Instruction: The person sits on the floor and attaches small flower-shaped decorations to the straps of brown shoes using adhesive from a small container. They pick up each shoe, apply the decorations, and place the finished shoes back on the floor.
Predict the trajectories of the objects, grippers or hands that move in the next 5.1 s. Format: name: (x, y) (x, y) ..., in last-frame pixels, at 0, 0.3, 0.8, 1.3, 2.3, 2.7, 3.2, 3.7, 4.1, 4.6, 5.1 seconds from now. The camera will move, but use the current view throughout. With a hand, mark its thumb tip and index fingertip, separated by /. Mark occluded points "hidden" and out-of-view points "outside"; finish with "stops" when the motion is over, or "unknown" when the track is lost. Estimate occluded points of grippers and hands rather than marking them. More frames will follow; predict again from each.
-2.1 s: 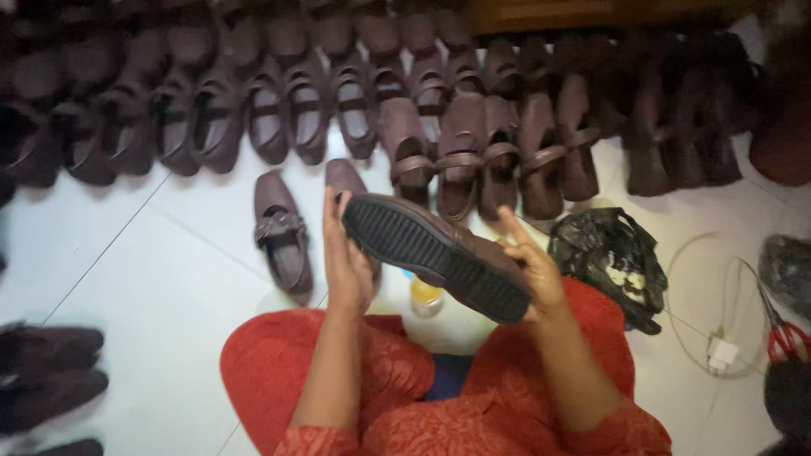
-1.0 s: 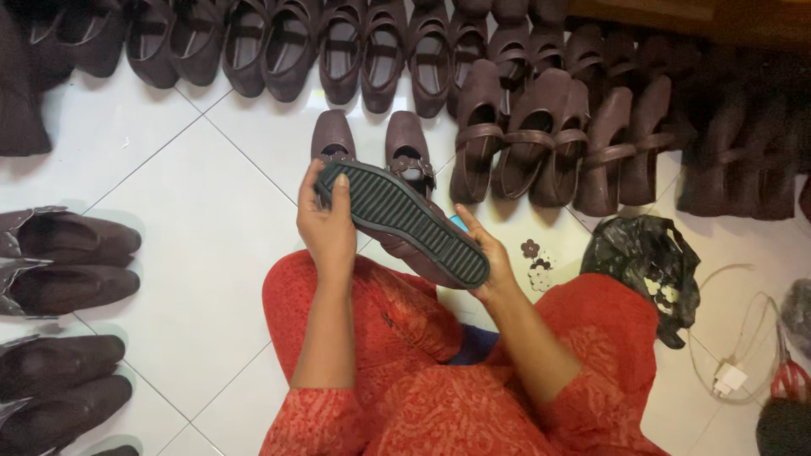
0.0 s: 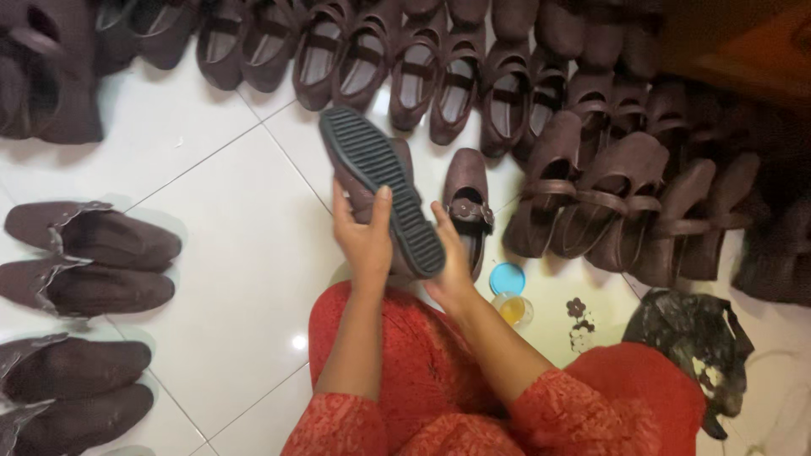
brown strap shoe: (380, 193) (267, 169) (300, 214) (306, 221) stops
brown strap shoe: (542, 185) (542, 185) (542, 185) (555, 213) (468, 233) (465, 235) (592, 246) (600, 250) (592, 252) (562, 229) (559, 210)
brown shoe with flowered strap: (401, 215) (401, 215) (401, 215) (401, 215) (401, 215) (401, 215) (401, 215) (404, 209) (418, 236) (380, 218) (400, 210)
left hand: (383, 188)/(340, 165) (320, 203)/(262, 171) (380, 232)/(355, 195) (517, 261)/(507, 231) (458, 242)/(429, 207) (452, 240)/(429, 211) (396, 238)/(364, 227) (386, 232)/(383, 225) (405, 240)/(458, 260) (377, 224)/(430, 245) (379, 235)/(378, 225)
right hand: (428, 218)/(430, 198) (478, 276)/(499, 236) (616, 281)/(671, 251) (591, 278)/(636, 271) (556, 279)/(545, 249) (552, 277)/(539, 250) (679, 305)/(728, 266) (679, 319)/(755, 289) (667, 317)/(734, 280) (610, 284)/(683, 255) (557, 265)/(592, 246)

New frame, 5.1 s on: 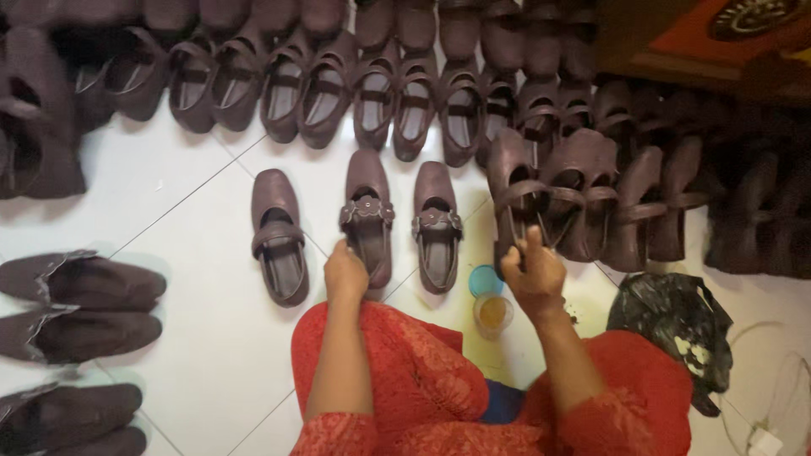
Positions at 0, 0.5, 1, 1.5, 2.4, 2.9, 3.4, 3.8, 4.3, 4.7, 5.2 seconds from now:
brown strap shoe: (517, 199) (497, 191) stops
brown strap shoe: (637, 206) (637, 206) (637, 206) (637, 206) (637, 206) (596, 274) (485, 261) (472, 265) (506, 285) (437, 238) (416, 221)
left hand: (348, 241)/(347, 232) (358, 240)/(352, 238) (383, 240)/(370, 236) (365, 239)/(354, 240) (383, 244)/(361, 247) (426, 226)/(394, 200) (457, 247)/(431, 218) (456, 256)/(398, 220) (400, 275)/(377, 258) (375, 264)/(378, 257) (398, 267)/(372, 253)
right hand: (513, 245)/(536, 220) (524, 244)/(573, 203) (557, 253)/(599, 212) (603, 256)/(664, 220) (615, 260)/(639, 217) (770, 326)/(782, 274) (593, 277)/(574, 245) (570, 278)/(565, 234) (559, 331)/(625, 265) (432, 324)/(420, 310) (409, 273)/(404, 242)

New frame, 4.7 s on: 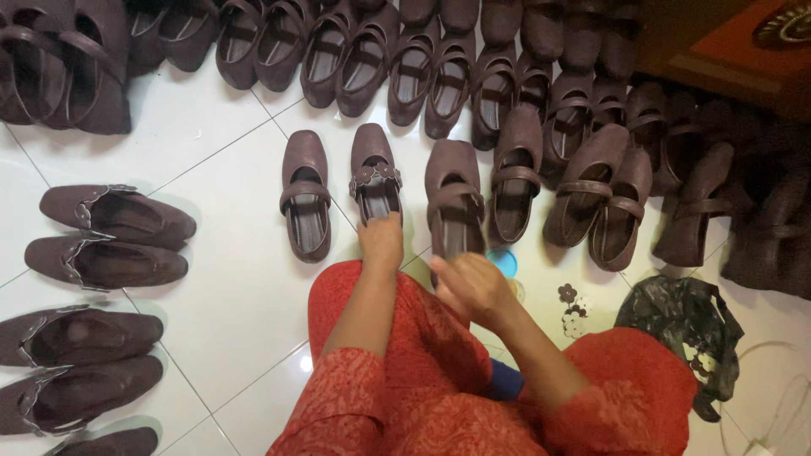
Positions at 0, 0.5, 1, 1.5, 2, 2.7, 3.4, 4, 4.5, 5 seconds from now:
brown strap shoe: (305, 195) (305, 195) (305, 195) (305, 195) (305, 195) (305, 195) (379, 189) (387, 193) stops
brown shoe with flowered strap: (375, 181) (376, 182) (379, 194) (387, 196) (362, 199) (236, 289) (252, 310) stops
brown strap shoe: (455, 209) (436, 189) (511, 202) (510, 205) (473, 215) (434, 268) (496, 275) (346, 381) (373, 353) (382, 358)
small flower decoration: (566, 293) (566, 293) (566, 293) (566, 293) (566, 293) (566, 293) (566, 293) (566, 293) (568, 304) (524, 299)
left hand: (393, 222)/(397, 216) (415, 228)/(392, 212) (341, 242)/(375, 217) (347, 244)/(384, 209) (371, 251)/(370, 241) (299, 291)/(279, 291) (433, 253)/(418, 229) (373, 362)/(381, 348) (393, 342)/(378, 322) (482, 370)/(476, 336)
right hand: (444, 278)/(435, 259) (427, 227)/(428, 191) (589, 223)/(620, 187) (590, 228)/(588, 196) (534, 241)/(582, 183) (459, 317)/(467, 316) (485, 367)/(497, 366) (608, 311)/(664, 298) (581, 318)/(611, 278) (586, 306)/(616, 266)

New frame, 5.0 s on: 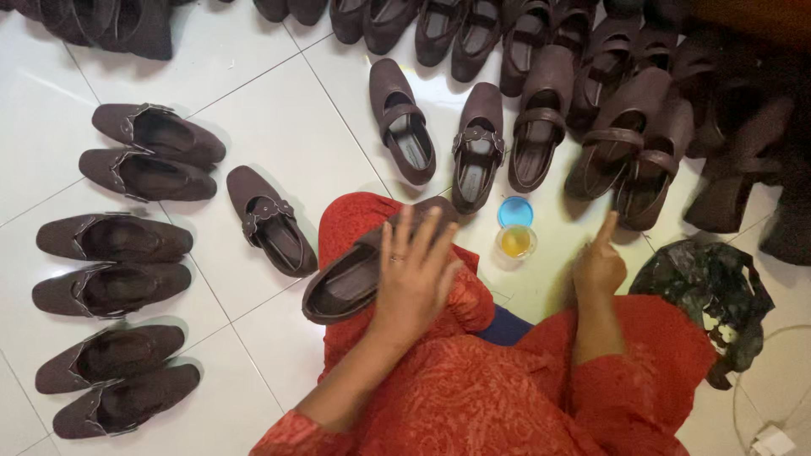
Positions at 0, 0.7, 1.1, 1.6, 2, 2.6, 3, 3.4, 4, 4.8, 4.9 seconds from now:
brown strap shoe: (374, 262) (366, 260) (366, 260) (366, 260) (366, 260) (366, 260) (366, 260) (366, 260) (366, 260) (381, 249) (387, 245)
small flower decoration: (532, 243) (468, 228) (467, 232) (470, 233) (469, 233) (520, 246) (520, 247) (517, 247) (518, 261) (426, 279) (415, 280)
left hand: (460, 264)/(454, 227) (484, 202)/(482, 192) (487, 209)/(484, 192) (488, 216)/(482, 193) (482, 217)/(480, 190) (537, 234)/(536, 204) (536, 233)/(534, 200) (531, 232)/(529, 200) (527, 240)/(527, 215) (404, 278)/(389, 266) (398, 280)/(388, 268)
right hand: (587, 241)/(623, 199) (503, 259)/(517, 225) (489, 243)/(512, 216) (496, 252)/(517, 241) (502, 255)/(515, 254) (572, 252)/(571, 229) (578, 258)/(581, 231) (573, 264)/(571, 237) (564, 261)/(620, 228) (452, 265)/(464, 207) (436, 266)/(444, 209)

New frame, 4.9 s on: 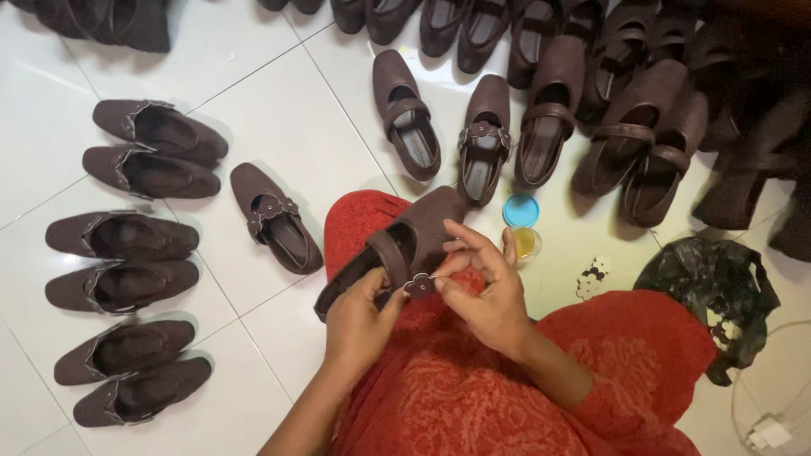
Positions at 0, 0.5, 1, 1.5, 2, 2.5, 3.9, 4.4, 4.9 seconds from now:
brown strap shoe: (392, 252) (380, 242) (379, 237) (379, 238) (379, 239) (380, 241) (378, 248) (362, 249) (350, 262)
small flower decoration: (419, 285) (400, 274) (392, 266) (389, 264) (386, 266) (388, 267) (379, 275) (354, 281) (340, 245)
left hand: (402, 292)/(393, 280) (396, 299)/(385, 257) (387, 273)/(383, 251) (382, 267)/(383, 253) (379, 263)/(380, 257) (383, 261)/(382, 258) (386, 272)/(363, 284) (374, 274)/(352, 287) (354, 271)/(351, 250)
right hand: (440, 281)/(448, 226) (411, 266)/(410, 211) (403, 259)/(415, 205) (399, 260)/(410, 206) (391, 265)/(398, 210) (407, 265)/(416, 202) (447, 269)/(460, 213) (580, 253)/(632, 234) (589, 266)/(632, 229)

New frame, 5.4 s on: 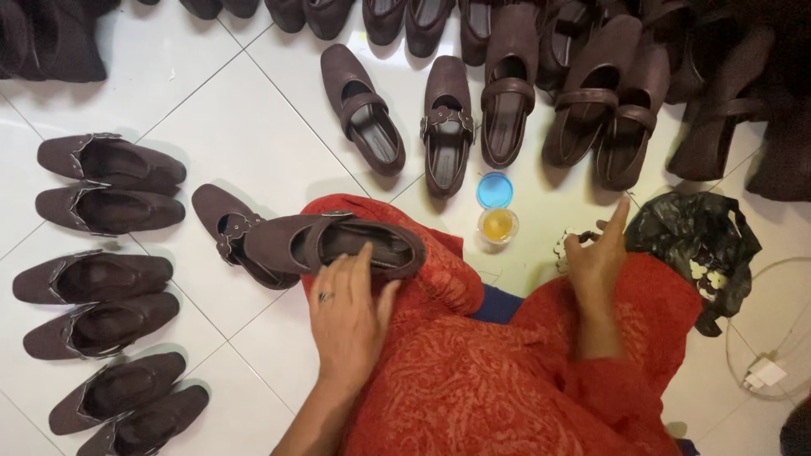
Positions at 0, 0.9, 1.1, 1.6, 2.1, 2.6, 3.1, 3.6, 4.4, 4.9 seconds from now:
small flower decoration: (566, 242) (466, 250) (467, 252) (466, 251) (467, 252) (467, 251) (480, 255) (502, 265) (507, 270) (503, 272)
left hand: (394, 286)/(369, 251) (466, 241)/(465, 227) (465, 241)/(465, 228) (463, 242)/(464, 229) (463, 242)/(462, 228) (463, 242)/(462, 228) (472, 252)/(474, 234) (492, 274)/(479, 225) stops
right hand: (568, 236)/(629, 193) (485, 248)/(498, 220) (475, 247)/(493, 215) (474, 244)/(494, 216) (485, 259)/(503, 234) (483, 264)/(500, 245) (540, 269)/(520, 266) (558, 298)/(538, 282) (532, 295)/(518, 273) (529, 294)/(516, 269)

